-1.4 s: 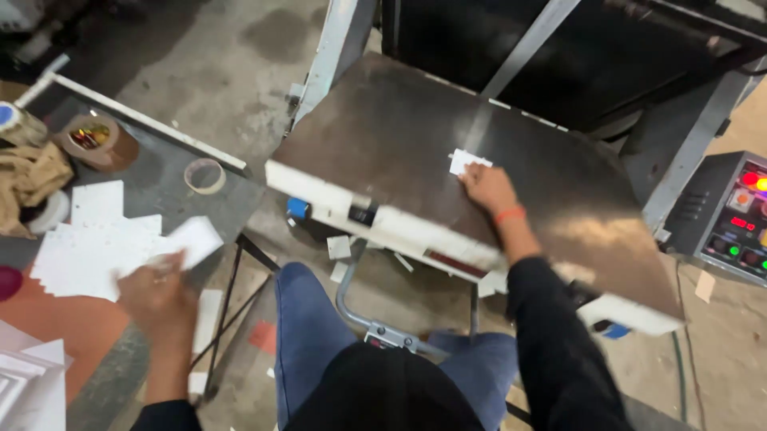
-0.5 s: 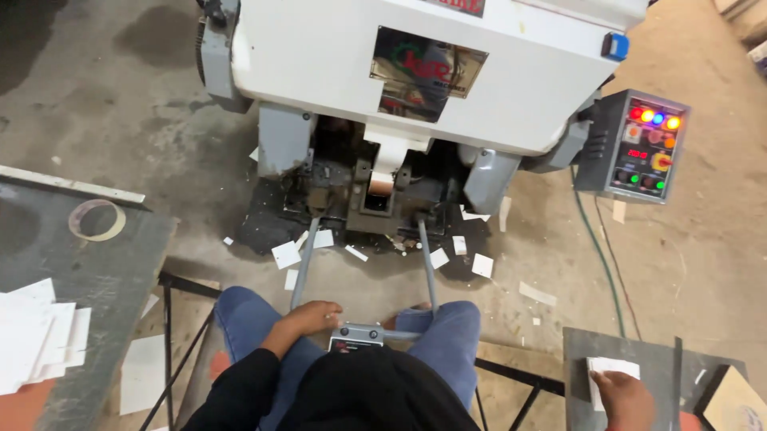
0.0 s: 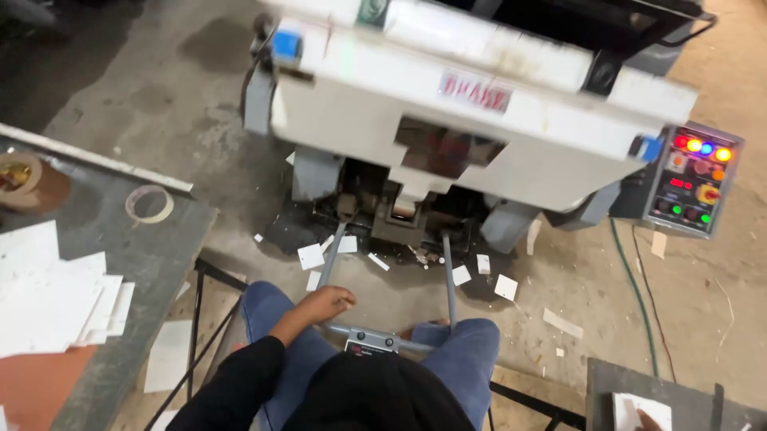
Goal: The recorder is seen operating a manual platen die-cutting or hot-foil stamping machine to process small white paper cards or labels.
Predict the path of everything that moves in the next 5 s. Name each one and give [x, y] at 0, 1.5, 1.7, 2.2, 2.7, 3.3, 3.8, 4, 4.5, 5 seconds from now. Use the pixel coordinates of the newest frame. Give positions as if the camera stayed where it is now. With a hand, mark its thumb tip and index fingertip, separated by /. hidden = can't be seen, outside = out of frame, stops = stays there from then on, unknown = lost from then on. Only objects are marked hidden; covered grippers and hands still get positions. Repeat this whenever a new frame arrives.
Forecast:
small white paper card: [644, 414] hidden hidden hidden hidden [405, 247] [75, 274] hidden hidden hidden
small white paper card: hidden hidden hidden [630, 412] [540, 324] [424, 210] [436, 115] hidden hidden hidden
left hand: [352, 300]/[355, 296] [116, 292]/[91, 281] [211, 279]/[209, 268] [347, 310]/[346, 302] [364, 263]/[361, 263] [401, 295]/[404, 258] [87, 300]/[88, 275] [97, 321]/[77, 307] [325, 314]/[327, 302] [352, 289]/[351, 286]
right hand: [678, 408]/[676, 398] [493, 203]/[495, 199] [587, 331]/[590, 327] [626, 425]/[612, 409] unknown

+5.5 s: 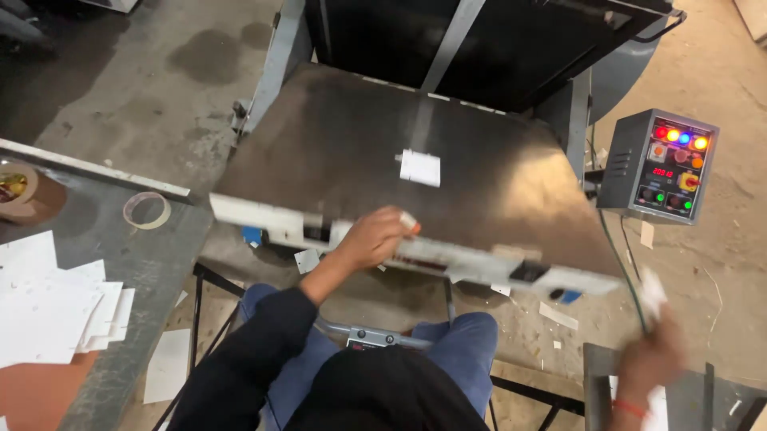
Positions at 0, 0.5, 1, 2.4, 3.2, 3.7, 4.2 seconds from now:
small white paper card: [419, 168] [350, 268] [76, 294] hidden hidden hidden hidden
small white paper card: [651, 291] [399, 196] hidden [434, 109] [175, 278] [68, 309] hidden
left hand: [396, 238]/[404, 240] [339, 295]/[351, 276] [72, 325]/[72, 318] [397, 252]/[399, 251] [163, 289]/[161, 296] [91, 342]/[88, 334] [323, 324]/[319, 320]
right hand: [645, 333]/[652, 311] [407, 217]/[395, 201] [449, 92]/[457, 72] unknown

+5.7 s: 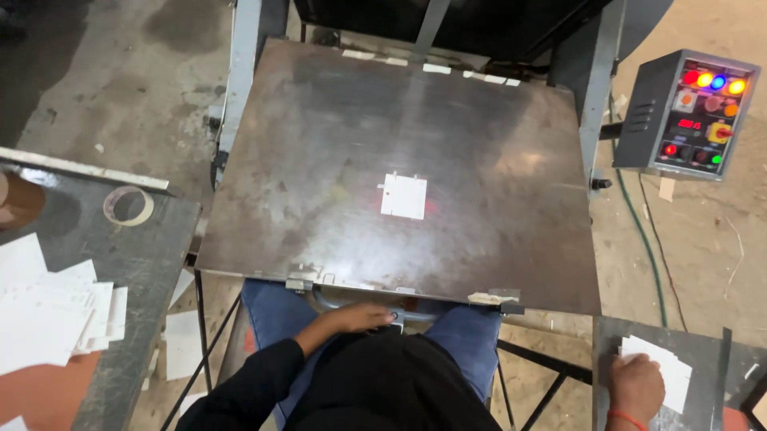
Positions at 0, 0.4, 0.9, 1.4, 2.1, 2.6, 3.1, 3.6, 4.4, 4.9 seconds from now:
small white paper card: [404, 196] [393, 203] [307, 266] [51, 309] hidden hidden hidden hidden hidden hidden
small white paper card: [647, 359] [639, 354] [526, 288] [409, 219] [520, 247] [636, 343] [642, 343] [564, 237] [398, 187] [397, 189]
left hand: [391, 319]/[387, 322] [402, 243]/[405, 224] [296, 283]/[307, 271] [88, 333]/[64, 320] [374, 263]/[378, 256] [362, 237]/[365, 235] [358, 241]/[364, 239] [395, 316]/[393, 308] [379, 318]/[382, 300] [388, 325]/[390, 297]
right hand: [626, 354]/[638, 371] [621, 357]/[636, 354] [596, 270]/[596, 260] [410, 239]/[413, 229] [544, 266]/[539, 271] [612, 348]/[629, 351] [633, 349]/[640, 350] [567, 270]/[571, 253] [402, 200]/[390, 183] [381, 190]/[394, 170]

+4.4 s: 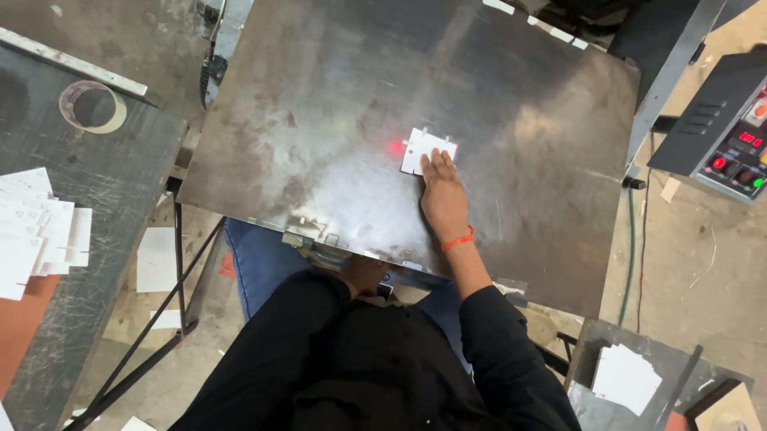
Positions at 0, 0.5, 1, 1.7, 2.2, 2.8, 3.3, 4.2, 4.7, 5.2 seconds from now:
small white paper card: [428, 156] [425, 158] [450, 123] hidden hidden [475, 53] [406, 210] hidden hidden hidden
small white paper card: hidden hidden hidden hidden hidden [618, 387] [429, 180] hidden hidden hidden
left hand: [376, 286]/[382, 268] [385, 297]/[392, 267] [362, 263]/[358, 258] [356, 265]/[345, 270] [353, 262]/[351, 259] [371, 289]/[375, 280] [401, 269]/[407, 221] [165, 256]/[162, 241] [336, 261]/[336, 252] [355, 262]/[359, 257]
right hand: [434, 179]/[425, 156] [414, 163]/[433, 142] [424, 151]/[447, 123] [632, 376]/[647, 375] [621, 378]/[615, 386] [621, 394]/[626, 392] [439, 210]/[430, 187] [587, 288]/[593, 273] [604, 382]/[620, 385] [644, 404]/[648, 390]

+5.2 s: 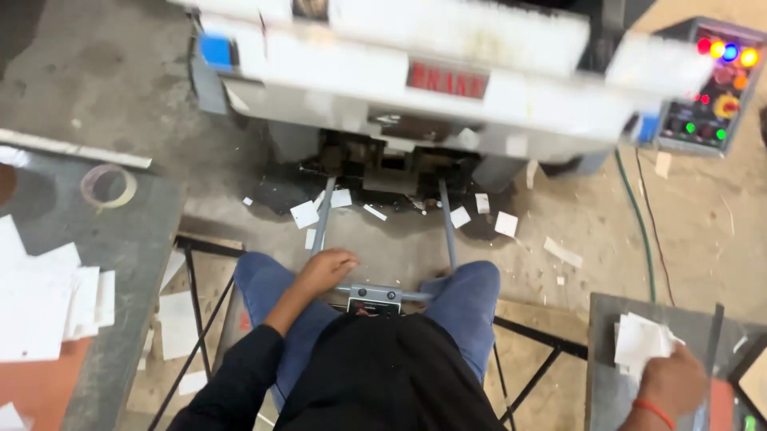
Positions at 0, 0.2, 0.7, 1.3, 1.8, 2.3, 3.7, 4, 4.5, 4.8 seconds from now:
small white paper card: hidden [412, 94] [339, 251] [68, 288] hidden hidden hidden hidden hidden hidden
small white paper card: [648, 344] [636, 245] [398, 170] hidden hidden hidden [55, 296] hidden hidden hidden
small white paper card: hidden hidden hidden hidden [656, 349] [653, 354] [417, 58] hidden hidden hidden
small white paper card: hidden hidden hidden hidden hidden hidden hidden hidden [643, 346] [657, 364]
left hand: [353, 264]/[357, 260] [403, 219]/[408, 216] [330, 280]/[341, 256] [116, 304]/[91, 296] [339, 270]/[336, 258] [340, 266]/[339, 260] [68, 324]/[55, 311] [154, 282]/[138, 272] [348, 296]/[347, 287] [346, 273]/[345, 268]
right hand: [663, 357]/[664, 343] [638, 289]/[637, 265] [407, 194]/[393, 176] [449, 94]/[452, 76] [620, 349]/[642, 356] [632, 355]/[635, 366] [411, 92]/[422, 65] [552, 228]/[565, 223] [634, 350]/[643, 356] [626, 363]/[650, 376]

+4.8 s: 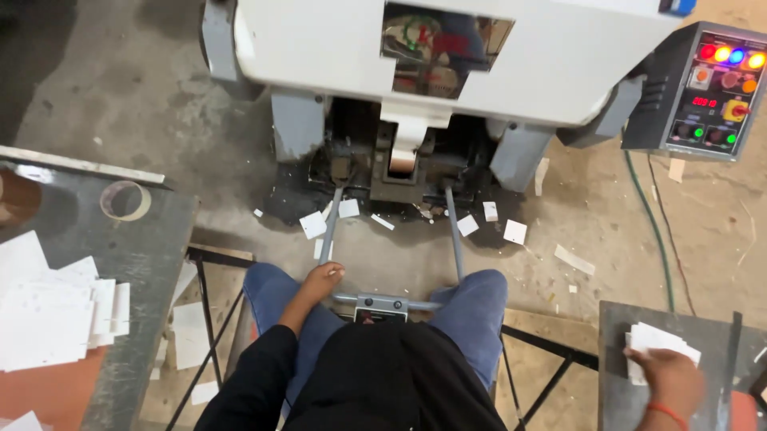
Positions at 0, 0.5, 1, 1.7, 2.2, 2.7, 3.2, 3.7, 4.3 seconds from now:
small white paper card: hidden [409, 101] [348, 255] [68, 311] hidden hidden hidden hidden hidden
small white paper card: [656, 350] [658, 271] [400, 169] hidden hidden hidden [416, 147] [240, 258] [71, 296]
small white paper card: hidden hidden hidden hidden [654, 336] [652, 327] [507, 177] [398, 146] hidden
left hand: [345, 275]/[345, 271] [406, 252]/[416, 243] [337, 282]/[346, 260] [117, 325]/[77, 319] [338, 293]/[337, 284] [353, 274]/[354, 268] [418, 192]/[415, 163] [225, 278]/[232, 268] [112, 318]/[84, 311]
right hand: [626, 350]/[650, 361] [649, 306]/[648, 293] [408, 191]/[395, 174] [470, 158]/[472, 157] [626, 339]/[646, 357] [633, 336]/[644, 333] [520, 215]/[515, 190] [410, 163]/[402, 147] [500, 183]/[502, 175]

